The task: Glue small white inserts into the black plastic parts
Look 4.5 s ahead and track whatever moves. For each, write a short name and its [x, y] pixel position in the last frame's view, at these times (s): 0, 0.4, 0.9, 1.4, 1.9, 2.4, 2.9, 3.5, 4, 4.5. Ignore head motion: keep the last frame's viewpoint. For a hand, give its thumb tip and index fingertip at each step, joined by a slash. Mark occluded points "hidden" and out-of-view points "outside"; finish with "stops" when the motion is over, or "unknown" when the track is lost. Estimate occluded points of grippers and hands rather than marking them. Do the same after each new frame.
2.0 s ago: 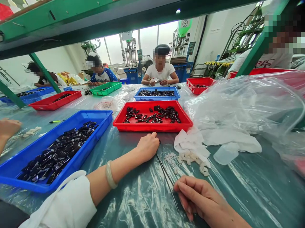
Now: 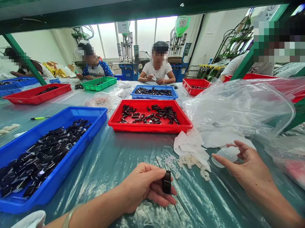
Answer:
translucent glue bottle: [224, 156] [223, 156] [223, 156] [223, 156] [223, 154] [204, 181] [201, 187] [200, 189] [200, 190] [200, 192]
black plastic part: [167, 182] [164, 177] [164, 178] [165, 180] [170, 184] [180, 201] [181, 206] stops
metal tweezers: [175, 192] [173, 195] [174, 191] [169, 184] stops
left hand: [169, 168]/[174, 182] [167, 165]/[171, 179] [166, 164]/[171, 179] [169, 166]/[172, 181] [180, 191]/[178, 192] [186, 213]/[187, 214] [185, 219]/[188, 222] [186, 217]/[187, 223] [187, 216]/[185, 227] [187, 218]/[184, 226]

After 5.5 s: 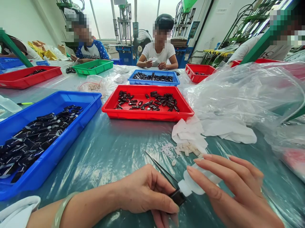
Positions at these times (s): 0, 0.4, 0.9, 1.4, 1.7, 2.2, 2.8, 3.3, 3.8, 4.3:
translucent glue bottle: [197, 181] [196, 179] [199, 180] [196, 179] [198, 180] [210, 160] [209, 156] [206, 158] [199, 174] [197, 179]
black plastic part: [178, 198] [178, 199] [177, 195] [178, 198] [177, 196] [175, 200] [174, 190] [174, 188] [176, 194] [177, 196]
left hand: [184, 207]/[179, 216] [183, 209]/[180, 216] [183, 207]/[178, 214] [181, 209]/[179, 216] [182, 208]/[178, 214] [180, 220]/[188, 205] [179, 206]/[182, 202] [180, 204]/[182, 200] [184, 206]/[182, 214] [185, 210]/[180, 216]
right hand: [214, 188]/[189, 173] [207, 173]/[190, 172] [209, 174]/[190, 171] [207, 172]/[187, 169] [213, 184]/[189, 174] [203, 165]/[202, 148] [198, 162]/[200, 146] [197, 163]/[197, 146] [211, 169]/[192, 164] [209, 179]/[187, 170]

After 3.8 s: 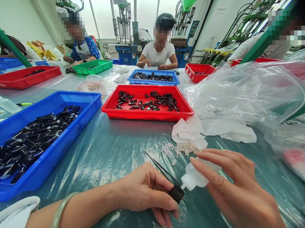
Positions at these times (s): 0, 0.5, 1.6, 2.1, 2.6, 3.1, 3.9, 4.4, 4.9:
translucent glue bottle: [199, 174] [197, 179] [222, 143] stops
black plastic part: [176, 194] [177, 196] [176, 199] [172, 191] [171, 196] [173, 199] [168, 191] stops
small white insert: hidden hidden hidden hidden hidden [181, 173] [171, 190] stops
left hand: [184, 206]/[182, 213] [185, 209]/[180, 216] [182, 218]/[186, 216] [175, 207]/[181, 201] [177, 210]/[184, 205] [175, 212]/[186, 205] [175, 205]/[181, 207] [174, 202]/[181, 208] [174, 202]/[175, 211]
right hand: [211, 168]/[192, 164] [209, 179]/[187, 169] [212, 143]/[211, 138] [224, 142]/[248, 124] [181, 165]/[173, 166] [185, 175]/[183, 177] [179, 196]/[168, 196] unknown

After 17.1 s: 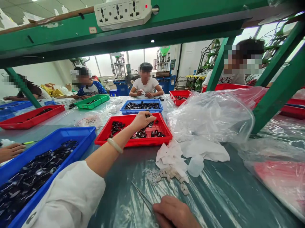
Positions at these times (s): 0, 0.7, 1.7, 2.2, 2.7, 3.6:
handful of black plastic parts: [149, 120] [121, 186] [118, 186] stops
black plastic part: hidden hidden [102, 184] [112, 186] [131, 213] [133, 214]
left hand: [155, 118]/[154, 117] [131, 184]/[129, 173] [104, 190]/[106, 183] [115, 181]/[114, 185] [138, 200]/[136, 201] [137, 202]/[136, 202]

